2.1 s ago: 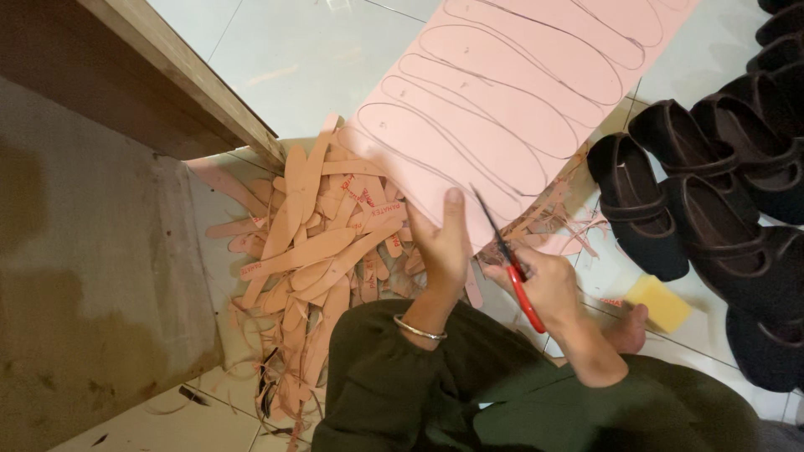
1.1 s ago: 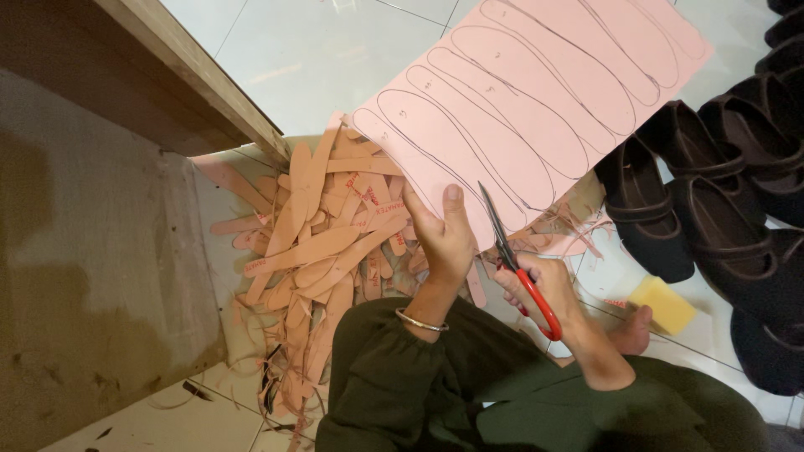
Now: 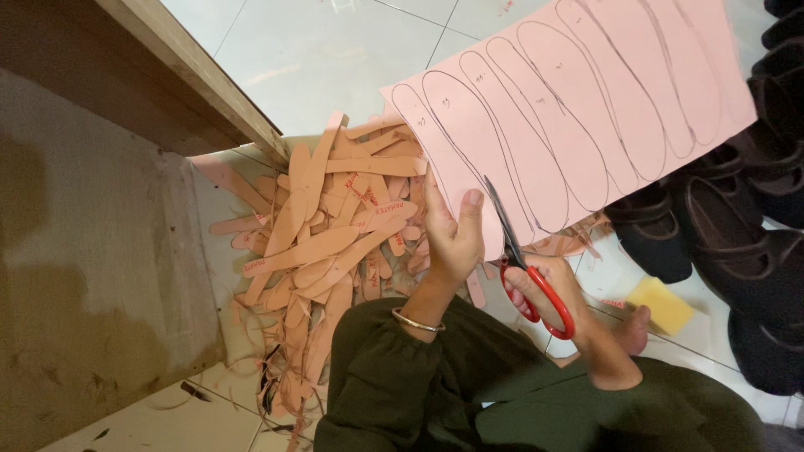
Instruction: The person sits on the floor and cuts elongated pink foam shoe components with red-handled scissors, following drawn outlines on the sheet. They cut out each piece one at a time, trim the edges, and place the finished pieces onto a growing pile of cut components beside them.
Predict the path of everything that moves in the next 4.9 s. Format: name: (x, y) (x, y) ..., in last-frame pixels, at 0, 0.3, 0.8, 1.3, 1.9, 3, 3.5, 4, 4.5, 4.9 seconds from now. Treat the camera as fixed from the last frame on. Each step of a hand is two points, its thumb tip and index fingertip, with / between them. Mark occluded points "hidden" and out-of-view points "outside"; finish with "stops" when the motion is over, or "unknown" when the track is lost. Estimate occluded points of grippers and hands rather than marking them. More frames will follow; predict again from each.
red-handled scissors: (516, 255) (522, 255) (523, 255) (591, 269) (580, 284) (535, 265) stops
pink foam sheet with drawn outlines: (572, 116) (604, 130) (569, 127) (496, 140) (543, 143) (617, 141) (607, 142) (597, 157) (593, 164) (572, 165)
left hand: (474, 191)/(443, 149) (493, 200)/(463, 156) (490, 199)/(461, 156) (452, 183)/(437, 153) (481, 201)/(473, 164) (488, 204)/(488, 190) (487, 205)/(493, 221) (498, 210)/(504, 222) (503, 207)/(496, 231) (488, 206)/(486, 232)
right hand: (507, 269)/(513, 291) (517, 264)/(504, 284) (513, 266)/(519, 288) (608, 285)/(567, 298) (615, 287)/(577, 296) (530, 287)/(538, 294) (529, 285)/(528, 291) (525, 280)/(530, 290) (528, 274)/(536, 287) (519, 277)/(532, 288)

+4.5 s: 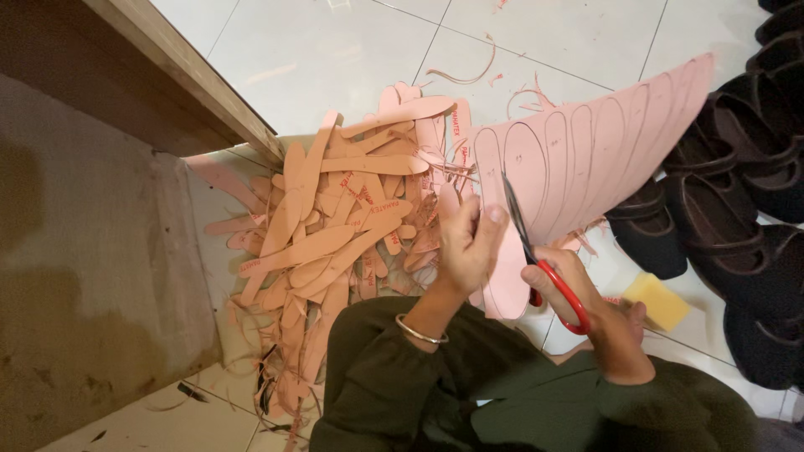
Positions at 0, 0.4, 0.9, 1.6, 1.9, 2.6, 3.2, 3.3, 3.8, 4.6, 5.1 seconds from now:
red-handled scissors: (531, 256) (526, 257) (530, 257) (526, 260) (517, 265) (517, 264) (522, 258) (526, 254) (525, 253) (535, 246) (546, 234)
pink foam sheet with drawn outlines: (584, 161) (563, 161) (583, 166) (589, 168) (573, 178) (583, 175) (602, 172) (617, 172) (615, 171) (616, 162) (536, 158)
left hand: (495, 205)/(489, 228) (481, 204)/(479, 230) (491, 211)/(500, 224) (493, 211)/(490, 237) (468, 201)/(469, 226) (474, 204)/(475, 241) (489, 212)/(486, 250) (500, 216)/(494, 250) (498, 217)/(497, 247) (496, 219)/(508, 217) (486, 212)/(483, 199)
right hand: (522, 271)/(530, 284) (513, 274)/(526, 285) (523, 271)/(526, 286) (516, 274)/(528, 287) (510, 277)/(523, 289) (511, 274)/(510, 293) (525, 270)/(522, 287) (536, 283)/(526, 267) (521, 265)/(527, 286) (533, 256)/(523, 280) (532, 263)/(519, 243)

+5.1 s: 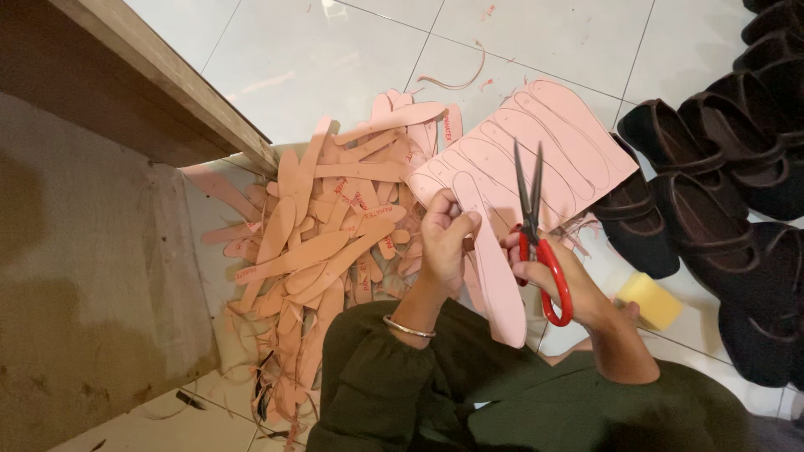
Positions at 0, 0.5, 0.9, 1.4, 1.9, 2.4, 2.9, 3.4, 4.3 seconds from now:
red-handled scissors: (531, 235) (514, 252) (511, 250) (510, 250) (513, 244) (518, 243) (504, 253) (507, 252) (517, 247)
elongated pink foam insole piece: (494, 261) (493, 262) (497, 266) (497, 269) (505, 277) (514, 287) (496, 294) (493, 297) (487, 309)
left hand: (473, 215)/(470, 202) (474, 207)/(462, 204) (475, 208)/(464, 209) (475, 210)/(465, 210) (488, 216)/(477, 215) (496, 225)/(483, 223) (475, 210)/(479, 217) (479, 208)/(483, 215) (491, 222)/(486, 231)
right hand: (518, 264)/(506, 245) (502, 276)/(492, 258) (497, 266)/(489, 245) (497, 266)/(491, 255) (499, 258)/(488, 246) (501, 256)/(498, 260) (491, 265)/(486, 265) (500, 268)/(496, 271) (512, 271)/(511, 270)

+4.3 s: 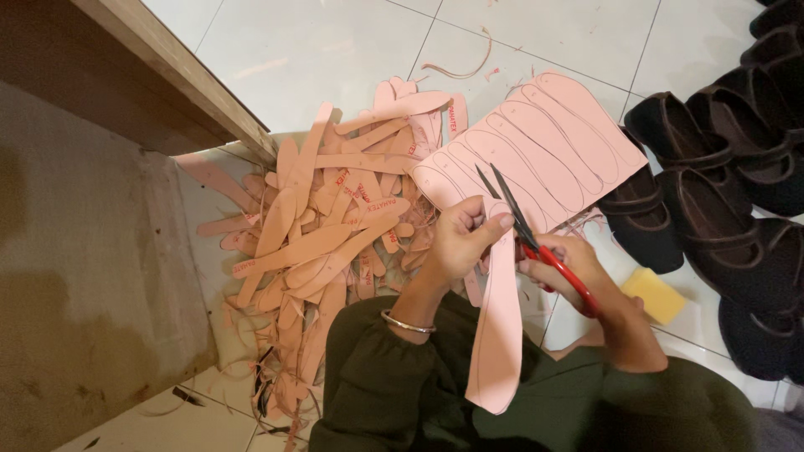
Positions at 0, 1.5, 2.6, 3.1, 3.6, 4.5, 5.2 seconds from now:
red-handled scissors: (530, 244) (521, 243) (516, 255) (508, 251) (508, 248) stops
elongated pink foam insole piece: (501, 308) (411, 244) (388, 188) (411, 129) (416, 118) (450, 139) (459, 144)
left hand: (507, 218)/(501, 227) (496, 203)/(492, 216) (481, 222)/(473, 228) (473, 196)/(462, 163) (476, 194)/(474, 179) (475, 198)/(450, 157) (478, 205)/(446, 157)
right hand: (525, 268)/(523, 266) (505, 259)/(507, 262) (511, 276)/(515, 285) (496, 273)/(500, 276) (495, 265)/(508, 276) (500, 266)/(515, 283) (500, 266)/(508, 280)

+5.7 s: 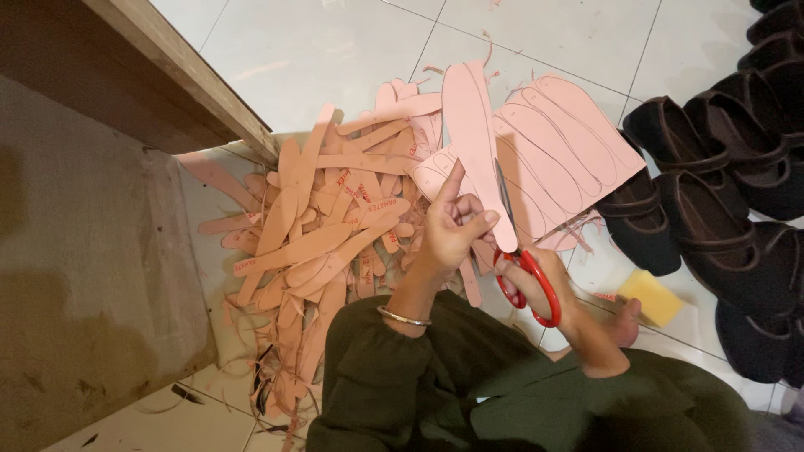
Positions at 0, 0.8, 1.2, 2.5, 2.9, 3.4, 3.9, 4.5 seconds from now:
elongated pink foam insole piece: (477, 154) (473, 170) (474, 184) (478, 206) (491, 220) (492, 234) (495, 238) (502, 251)
left hand: (492, 215)/(461, 161) (488, 203)/(477, 204) (481, 199)/(475, 202) (471, 191)/(469, 188) (487, 202)/(486, 195) (488, 202)/(488, 198) (486, 201)/(487, 199) (490, 205)/(493, 196)
right hand: (502, 261)/(505, 280) (501, 263)/(499, 266) (488, 265)/(489, 263) (498, 270)/(495, 272) (501, 259)/(497, 266) (507, 251)/(489, 255) (508, 256)/(498, 266) (508, 255)/(500, 260)

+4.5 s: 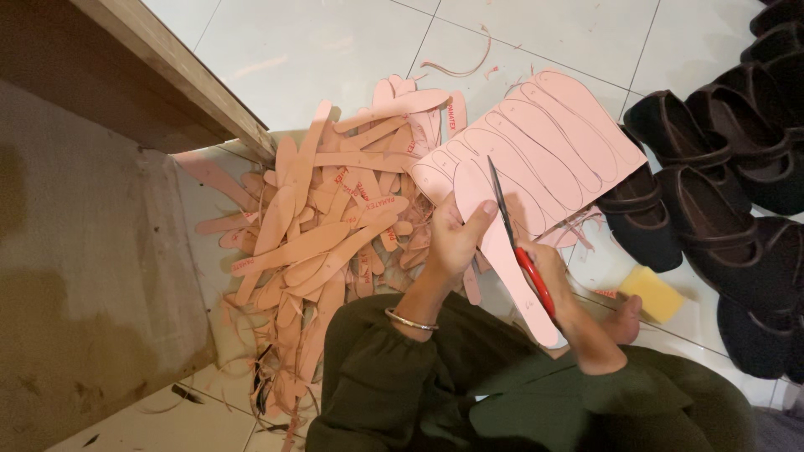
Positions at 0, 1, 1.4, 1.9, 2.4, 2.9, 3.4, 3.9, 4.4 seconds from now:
red-handled scissors: (515, 244) (508, 248) (513, 243) (517, 239) (519, 240) (557, 223) (582, 215) (615, 199) (651, 190)
elongated pink foam insole piece: (500, 250) (494, 265) (497, 280) (494, 287) (491, 288) (503, 241) (485, 213) (496, 236) (554, 209)
left hand: (488, 203)/(491, 194) (485, 199)/(488, 193) (496, 210)/(499, 197) (504, 218)/(505, 208) (501, 218)/(505, 210) (467, 189)/(477, 184) (444, 175)/(464, 164) (504, 213)/(505, 203) (536, 227)/(513, 203)
right hand: (507, 253)/(499, 258) (501, 264)/(508, 270) (503, 260)/(502, 257) (509, 260)/(504, 269) (515, 262)/(521, 278) (528, 261)/(519, 249) (555, 247)/(548, 253) (577, 221)/(569, 214) (597, 208)/(598, 200)

